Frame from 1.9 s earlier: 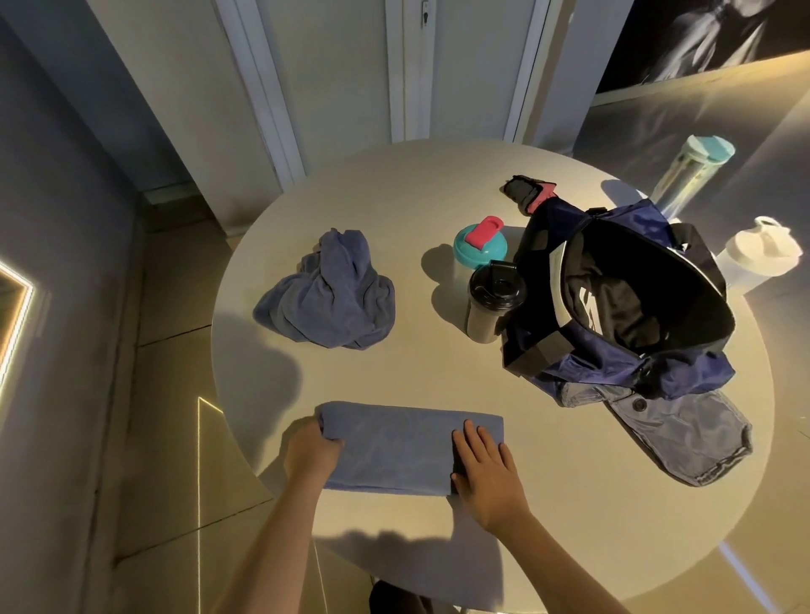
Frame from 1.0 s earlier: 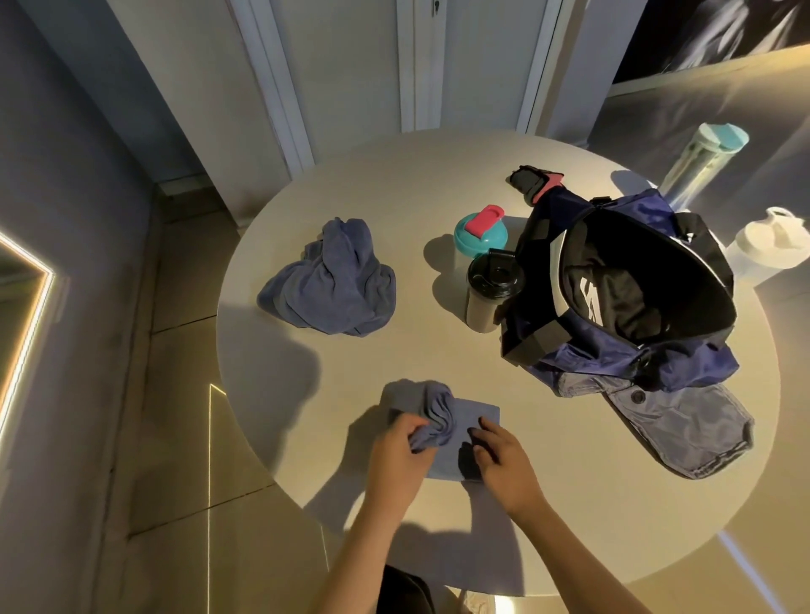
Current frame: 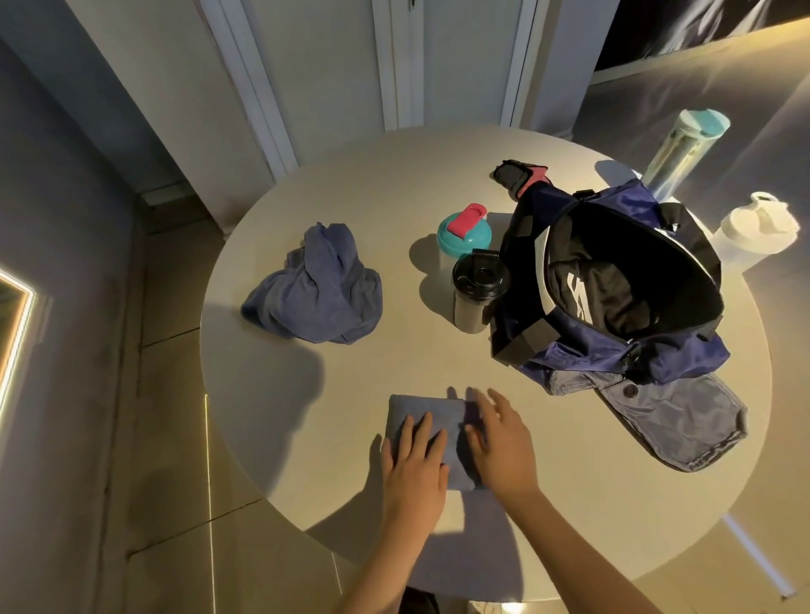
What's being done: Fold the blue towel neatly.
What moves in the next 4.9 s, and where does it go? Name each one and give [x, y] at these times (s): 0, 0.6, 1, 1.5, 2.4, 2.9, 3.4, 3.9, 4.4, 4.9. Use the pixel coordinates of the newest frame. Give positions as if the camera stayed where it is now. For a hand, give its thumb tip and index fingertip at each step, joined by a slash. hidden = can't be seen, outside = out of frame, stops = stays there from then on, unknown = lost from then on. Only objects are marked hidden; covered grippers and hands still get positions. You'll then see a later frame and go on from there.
blue towel: [437, 438] [442, 440] [456, 413] [468, 384] [479, 370] stops
blue towel: [315, 296] [315, 296] [315, 296] [315, 296] [315, 296] [316, 298] [291, 270] [314, 287] [360, 378] [363, 387]
left hand: [444, 485]/[441, 443] [432, 466]/[415, 435] [444, 446]/[428, 414] [441, 473]/[441, 416] [305, 332]/[299, 321] [291, 291]/[286, 287] [258, 231]/[250, 243] [305, 255]/[320, 258] [344, 373]/[345, 359] [333, 321]/[334, 312]
right hand: [472, 423]/[475, 394] [449, 472]/[464, 456] [466, 437]/[486, 408] [492, 463]/[492, 416] [382, 353]/[387, 332] [318, 280]/[337, 264] [319, 241]/[325, 250] [306, 266]/[344, 237] [354, 407]/[373, 399] [377, 336]/[394, 333]

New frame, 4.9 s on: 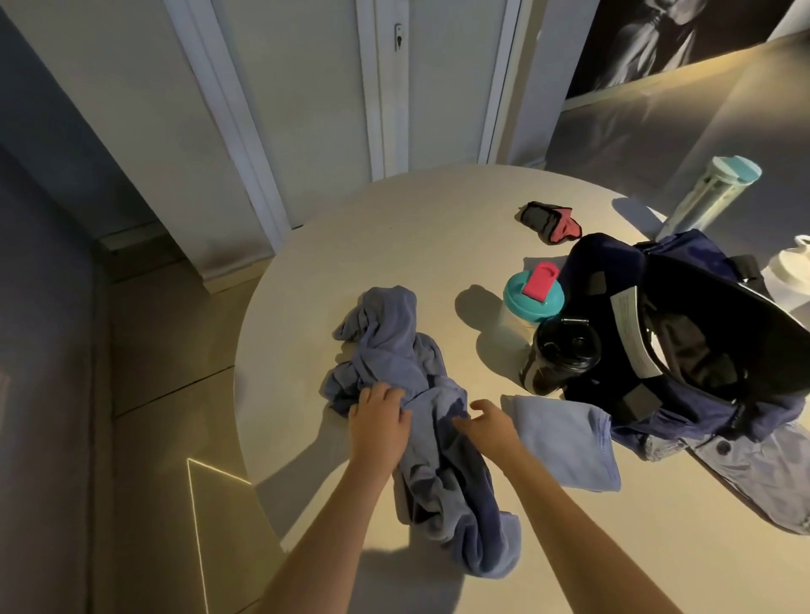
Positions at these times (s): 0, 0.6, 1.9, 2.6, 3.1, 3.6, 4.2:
blue towel: [445, 475] [451, 467] [427, 398] [421, 400] [434, 431] [423, 436] [439, 485]
left hand: [405, 403]/[401, 390] [425, 401]/[408, 410] [356, 299]/[349, 281] [419, 501]/[407, 512] [354, 482]/[352, 506] [390, 564]/[382, 551] [345, 532]/[352, 527]
right hand: [457, 415]/[468, 407] [460, 403]/[460, 412] [473, 327]/[486, 318] [485, 475]/[503, 441] [530, 415]/[529, 422] [483, 539]/[493, 507] [545, 469]/[541, 484]

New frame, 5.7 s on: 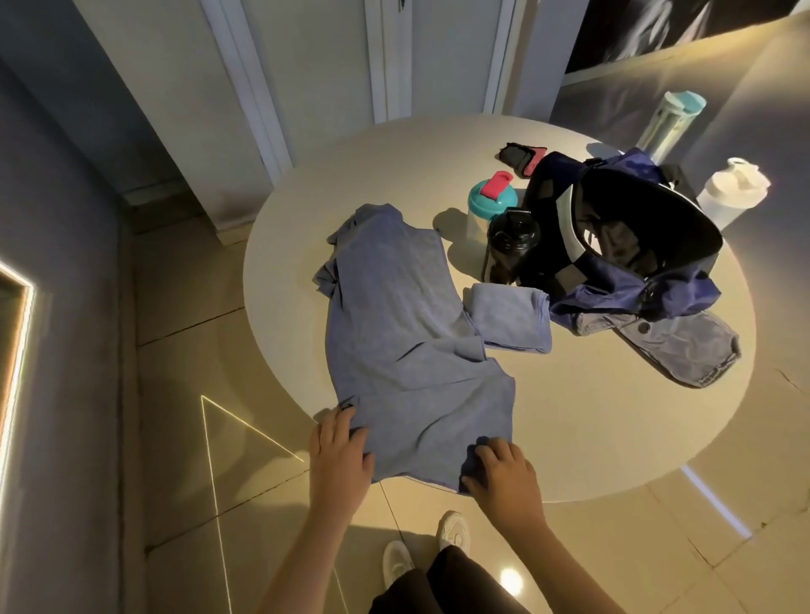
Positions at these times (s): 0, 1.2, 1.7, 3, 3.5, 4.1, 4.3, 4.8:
blue towel: [408, 354] [419, 373] [432, 394] [406, 344] [403, 344] stops
left hand: [369, 469]/[366, 445] [394, 473]/[406, 482] [399, 522]/[395, 520] [343, 417]/[334, 426] [334, 437]/[333, 464] [323, 435]/[329, 464] [317, 439]/[323, 467] [346, 412]/[336, 390]
right hand: [465, 487]/[475, 468] [531, 468]/[524, 477] [530, 453]/[572, 480] [499, 395]/[501, 392] [504, 411]/[505, 422] [507, 417]/[511, 422] [519, 419]/[504, 420] [474, 402]/[479, 387]

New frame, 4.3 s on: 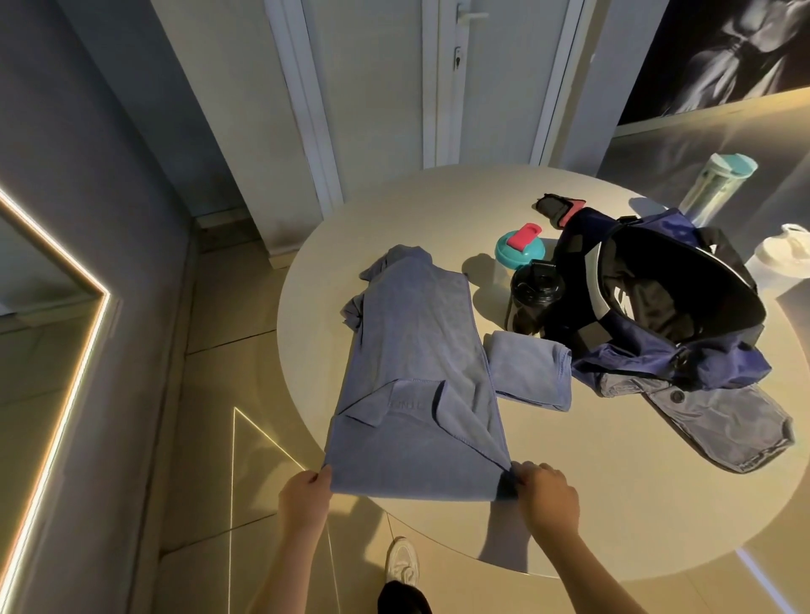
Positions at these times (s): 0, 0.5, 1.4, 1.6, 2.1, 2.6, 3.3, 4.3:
blue towel: [418, 386] [415, 382] [414, 381] [415, 378] [414, 362] [416, 335] [410, 318] [415, 389]
left hand: [322, 469]/[323, 499] [353, 446]/[347, 422] [353, 378]/[346, 375] [357, 379]/[342, 362] [366, 293]/[370, 283] [381, 279]/[380, 272] [365, 256]/[359, 258] [331, 332]/[330, 329]
right hand: [528, 479]/[513, 477] [482, 454]/[489, 438] [494, 398]/[499, 400] [502, 390]/[503, 392] [453, 313]/[454, 304] [457, 282]/[459, 265] [468, 274]/[470, 263] [500, 335]/[496, 336]

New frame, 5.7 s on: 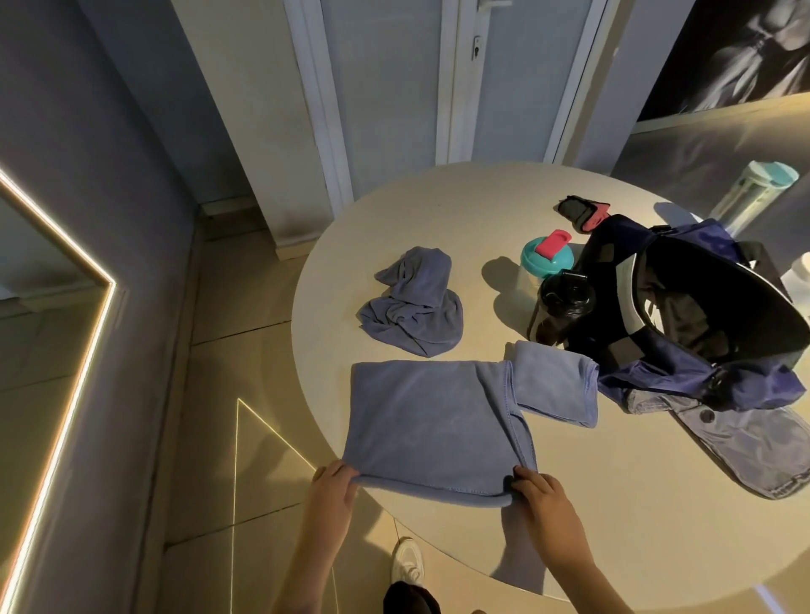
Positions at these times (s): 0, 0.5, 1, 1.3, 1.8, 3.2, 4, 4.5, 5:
blue towel: [437, 430] [424, 422] [424, 407] [424, 411] [427, 377] [436, 451] [428, 450] stops
left hand: [351, 484]/[358, 485] [332, 417]/[338, 418] [347, 370]/[348, 374] [364, 382]/[361, 367] [340, 372]/[347, 366] [381, 449]/[380, 414] [397, 437]/[391, 424] [373, 451]/[356, 425] [367, 430]/[354, 429]
right hand: [523, 516]/[510, 496] [509, 428]/[511, 428] [498, 376]/[500, 373] [489, 384]/[487, 367] [527, 409]/[519, 398] [504, 445]/[513, 424] [449, 455]/[470, 423] [460, 453]/[480, 426] [464, 483]/[473, 455]

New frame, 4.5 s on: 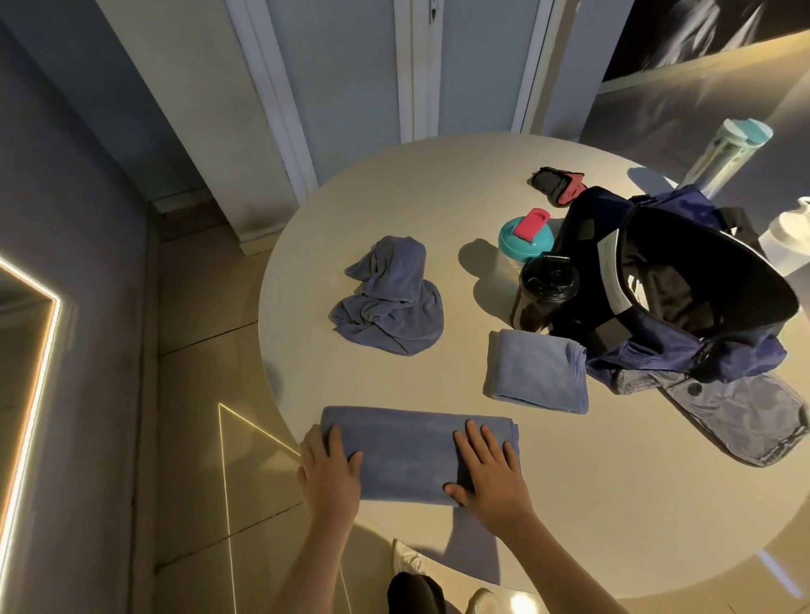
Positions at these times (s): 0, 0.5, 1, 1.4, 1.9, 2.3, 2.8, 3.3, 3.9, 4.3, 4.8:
blue towel: [415, 456] [412, 453] [450, 452] [461, 434] [480, 452] [470, 457] [473, 453] [544, 358] [536, 359] [528, 358] [543, 362]
left hand: [359, 463]/[338, 436] [351, 442]/[337, 442] [408, 444]/[423, 430] [492, 457]/[488, 447] [488, 493]/[490, 450] [464, 505]/[454, 449] [468, 466]/[449, 410] [530, 369]/[521, 321] [526, 377]/[529, 337] [449, 350]/[448, 318] [385, 328]/[376, 326]
right hand: [451, 458]/[469, 424] [457, 488]/[464, 454] [487, 488]/[492, 452] [518, 453]/[496, 455] [509, 443]/[517, 466] [491, 471]/[498, 459] [506, 464]/[505, 420] [578, 372]/[580, 336] [540, 383]/[552, 351] [530, 387]/[536, 354] [418, 358]/[416, 330]

